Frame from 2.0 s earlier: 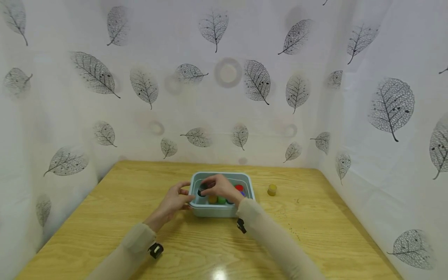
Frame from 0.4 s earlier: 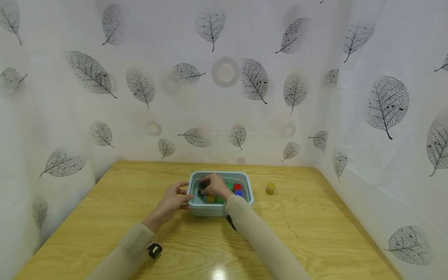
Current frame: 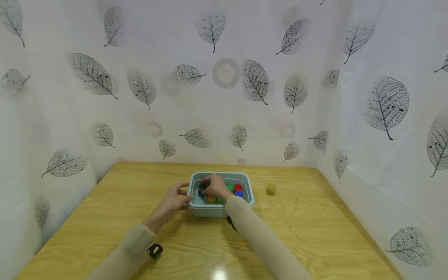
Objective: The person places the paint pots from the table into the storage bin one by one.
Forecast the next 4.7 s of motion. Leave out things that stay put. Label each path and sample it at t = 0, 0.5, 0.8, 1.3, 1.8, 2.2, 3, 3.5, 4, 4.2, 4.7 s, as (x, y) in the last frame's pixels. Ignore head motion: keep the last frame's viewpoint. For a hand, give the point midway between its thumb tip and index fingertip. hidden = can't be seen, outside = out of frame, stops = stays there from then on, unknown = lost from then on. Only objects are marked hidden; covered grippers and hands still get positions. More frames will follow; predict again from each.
right hand: (200, 189) (201, 188) (203, 186) (207, 188) (216, 184) (227, 180) (246, 177) (259, 176) (268, 179) (268, 182) (269, 185)

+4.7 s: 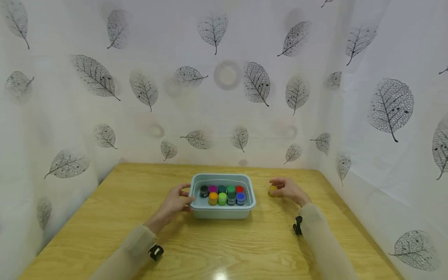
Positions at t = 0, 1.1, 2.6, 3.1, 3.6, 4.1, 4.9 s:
yellow paint pot: (272, 191) (270, 188) (241, 184) (226, 187) (214, 192) (205, 194) (205, 198)
right hand: (271, 188) (268, 187) (238, 184) (223, 189) (211, 191) (202, 193) (203, 197)

